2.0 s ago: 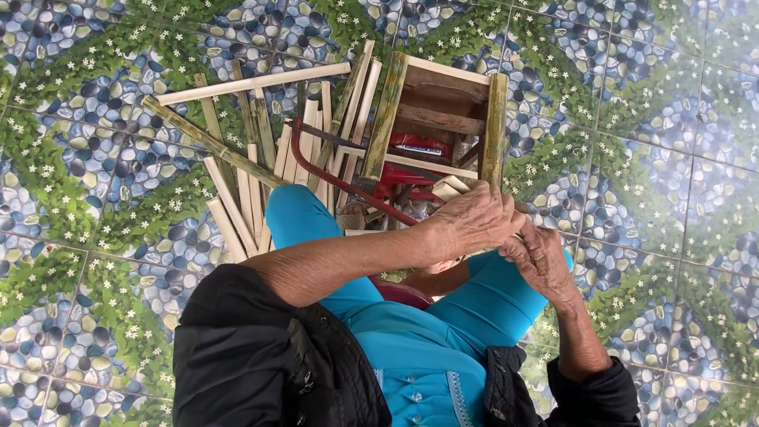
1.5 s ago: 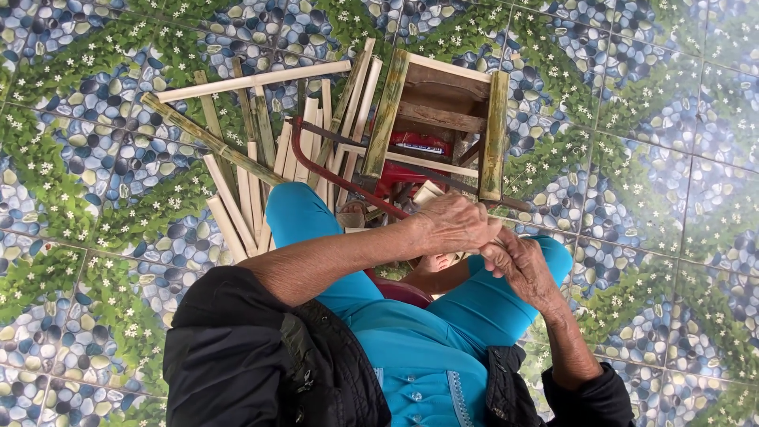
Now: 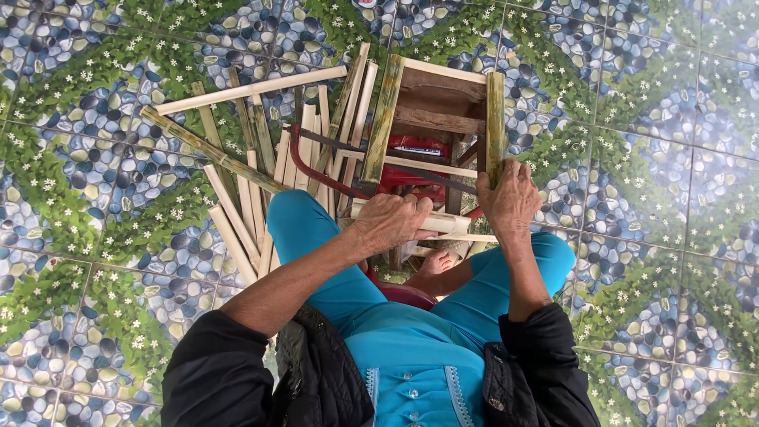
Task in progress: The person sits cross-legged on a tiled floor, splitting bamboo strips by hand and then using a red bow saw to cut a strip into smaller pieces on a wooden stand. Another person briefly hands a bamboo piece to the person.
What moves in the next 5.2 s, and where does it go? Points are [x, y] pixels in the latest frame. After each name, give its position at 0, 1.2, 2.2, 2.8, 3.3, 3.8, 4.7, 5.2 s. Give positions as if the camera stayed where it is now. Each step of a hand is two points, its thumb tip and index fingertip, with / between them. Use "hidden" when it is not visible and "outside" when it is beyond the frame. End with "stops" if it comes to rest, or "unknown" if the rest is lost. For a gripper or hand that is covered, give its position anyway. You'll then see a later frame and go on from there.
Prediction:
bundle of short pale bamboo strips: [412, 217] [403, 206] [390, 214] [388, 207] [361, 196] [407, 211] [385, 232] [381, 235]
wide green bamboo slat: [496, 133] [574, 53] outside outside hidden hidden hidden hidden
left hand: [432, 234]/[415, 215] [426, 225]/[406, 202] [407, 229]/[391, 211] [410, 219]/[391, 203] [386, 203]/[365, 191] [423, 212]/[412, 209] [395, 236]/[387, 227] [390, 240]/[381, 232]
right hand: [482, 179]/[506, 166] [573, 86]/[557, 86] [564, 75]/[524, 66] [501, 99]/[492, 94] [484, 115]/[477, 107] [408, 207]/[407, 184] [530, 207]/[523, 197] [605, 229]/[604, 221]

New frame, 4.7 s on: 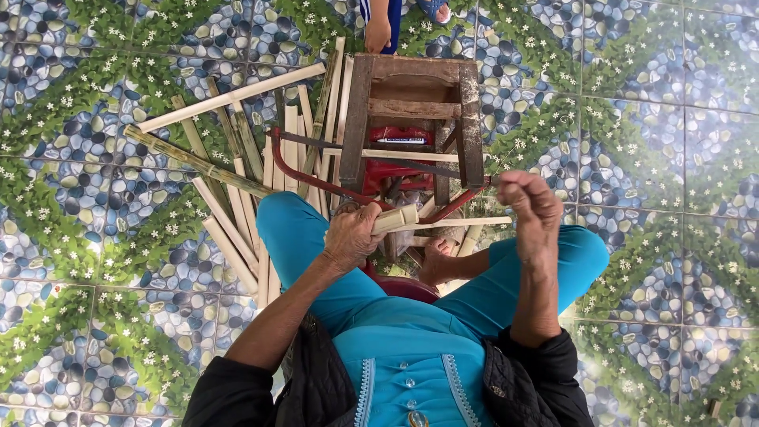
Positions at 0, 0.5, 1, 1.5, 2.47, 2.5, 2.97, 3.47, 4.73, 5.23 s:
bundle of short pale bamboo strips: [374, 224] [370, 228] [372, 220] [358, 226] [362, 228] [362, 228] [355, 226] [356, 229] [351, 220] [363, 220]
left hand: [384, 227]/[375, 219] [379, 232]/[370, 224] [384, 225]/[374, 213] [371, 224]/[360, 218] [373, 226]/[360, 223] [374, 225]/[359, 224] [372, 224]/[355, 220] [368, 226]/[357, 221] [371, 211]/[359, 217] [374, 207]/[363, 219]
right hand: [512, 184]/[504, 175] [591, 198]/[590, 190] [551, 176]/[546, 170] [517, 176]/[514, 171] [546, 8]/outside [549, 2]/outside outside outside unknown

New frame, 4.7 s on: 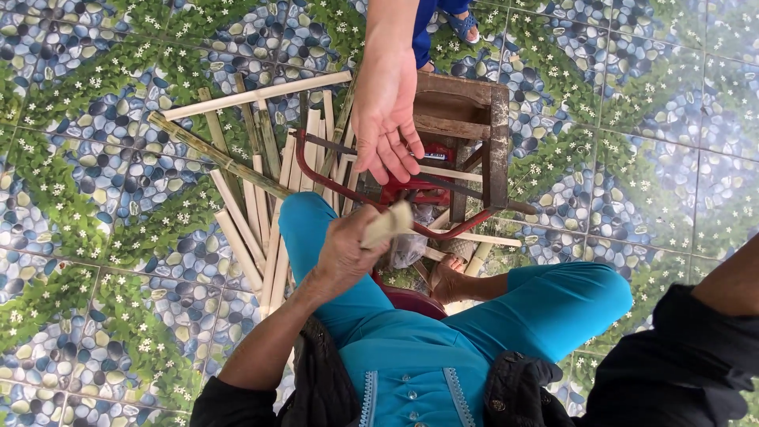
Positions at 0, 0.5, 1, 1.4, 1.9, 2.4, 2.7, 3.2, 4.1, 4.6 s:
bundle of short pale bamboo strips: [370, 236] [381, 237] [345, 227] [351, 235] [327, 244] [325, 248] [335, 247] [355, 250] [346, 266] [352, 258]
short thin bamboo strip: hidden [484, 253] [523, 242] [444, 205] [423, 159] [423, 141] stops
left hand: [391, 230]/[379, 234] [392, 225]/[380, 236] [355, 229]/[345, 229] [361, 235]/[350, 231] [333, 245]/[324, 247] [331, 247]/[323, 249] [340, 245]/[332, 248] [361, 252]/[351, 249] [352, 271]/[344, 270] [362, 261]/[351, 257]

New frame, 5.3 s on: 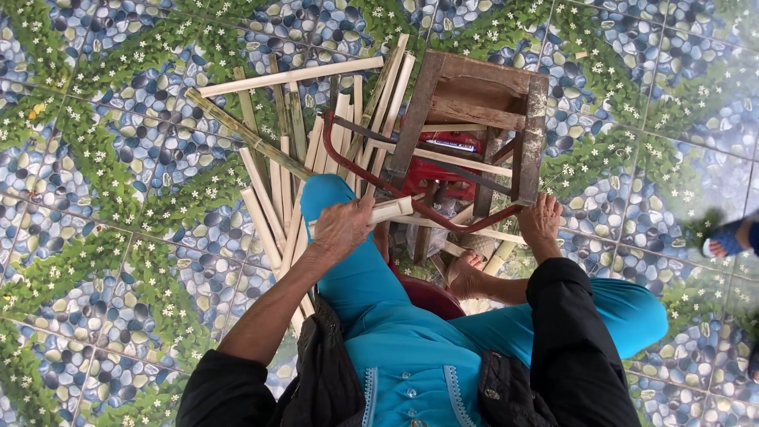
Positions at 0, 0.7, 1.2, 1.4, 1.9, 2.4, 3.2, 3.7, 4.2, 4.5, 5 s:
bundle of short pale bamboo strips: [363, 217] [364, 218] [353, 222] [353, 224] [364, 227] [366, 229] [378, 241] [394, 231] [446, 150] [507, 108] [515, 112]
red bow saw: [415, 199] [416, 197] [417, 183] [422, 171] [407, 200] [413, 197] [421, 130] [617, 115] [753, 139] [718, 115] [668, 97]
left hand: [374, 216]/[365, 216] [373, 212]/[364, 218] [355, 219]/[354, 222] [356, 222]/[354, 224] [367, 225]/[366, 227] [379, 227]/[367, 232] [396, 244]/[381, 236] [412, 226]/[396, 225] [454, 148]/[453, 147] [513, 99]/[514, 101] [528, 128]/[525, 107]
right hand: [516, 217]/[531, 205] [516, 222]/[528, 219] [491, 234]/[497, 232] [496, 238]/[504, 237] [507, 243]/[511, 242] [514, 248]/[524, 248] [470, 272]/[475, 281] [508, 247]/[508, 250] [547, 255]/[540, 262] [550, 257]/[543, 276] [534, 261]/[526, 285]

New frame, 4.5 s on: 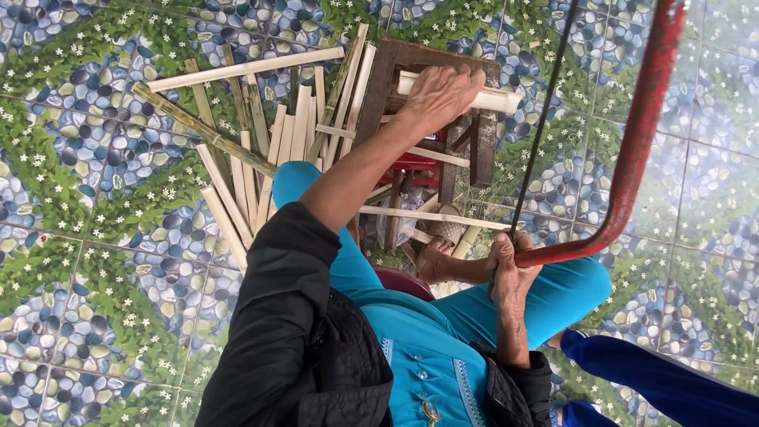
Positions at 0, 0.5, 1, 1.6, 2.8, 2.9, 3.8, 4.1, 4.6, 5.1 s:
red bow saw: [629, 89] [588, 79] [577, 94] [581, 106] [567, 102] [564, 100] [555, 113] [557, 113] stops
left hand: [463, 83]/[465, 85] [481, 113]/[477, 92] [482, 122]/[470, 98] [493, 122]/[471, 98] [494, 117]/[475, 99] [494, 116]/[475, 99] [492, 114]/[472, 101] [492, 115]/[472, 101] [482, 114]/[485, 89] [481, 110]/[485, 99]
right hand: [502, 235]/[497, 253] [489, 239]/[483, 263] [485, 242]/[479, 261] [488, 241]/[478, 267] [484, 243]/[477, 263] [484, 243]/[478, 263] [483, 238]/[475, 265] [486, 244]/[481, 251] [488, 242]/[486, 259] [489, 244]/[485, 263]

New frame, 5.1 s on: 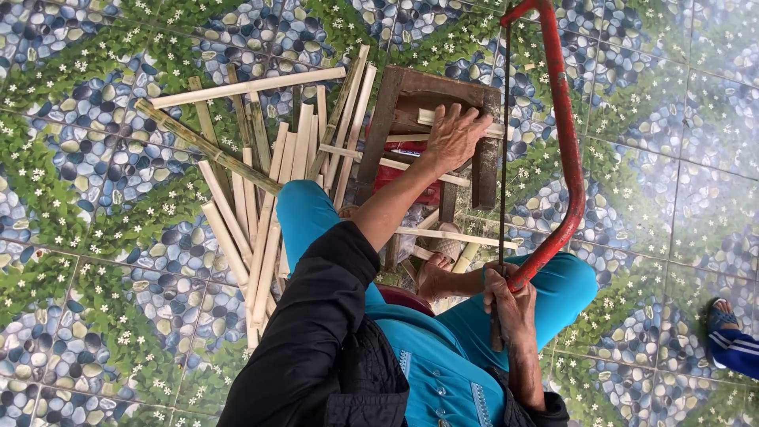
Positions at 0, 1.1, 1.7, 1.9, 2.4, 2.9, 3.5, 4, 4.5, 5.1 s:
bundle of short pale bamboo strips: [463, 125] [461, 126] [461, 124] [462, 125] [461, 119] [463, 89] stops
red bow saw: [557, 145] [551, 148] [546, 142] [549, 141] [552, 133] [559, 110] [553, 116] [558, 115] [559, 114] [566, 115]
left hand: [481, 133]/[484, 122] [479, 138]/[481, 117] [477, 137]/[478, 117] [477, 137]/[477, 118] [476, 131]/[476, 110] [479, 100]/[476, 86] [476, 104]/[478, 88] [478, 102]/[480, 86] [478, 101]/[481, 86] [478, 103]/[483, 92]
right hand: [491, 266]/[487, 284] [484, 268]/[483, 293] [482, 278]/[502, 264] [484, 278]/[502, 263] [485, 270]/[503, 257] [492, 235]/[507, 222] [487, 236]/[504, 223] [488, 237]/[501, 226] [489, 236]/[500, 225] [495, 236]/[507, 225]

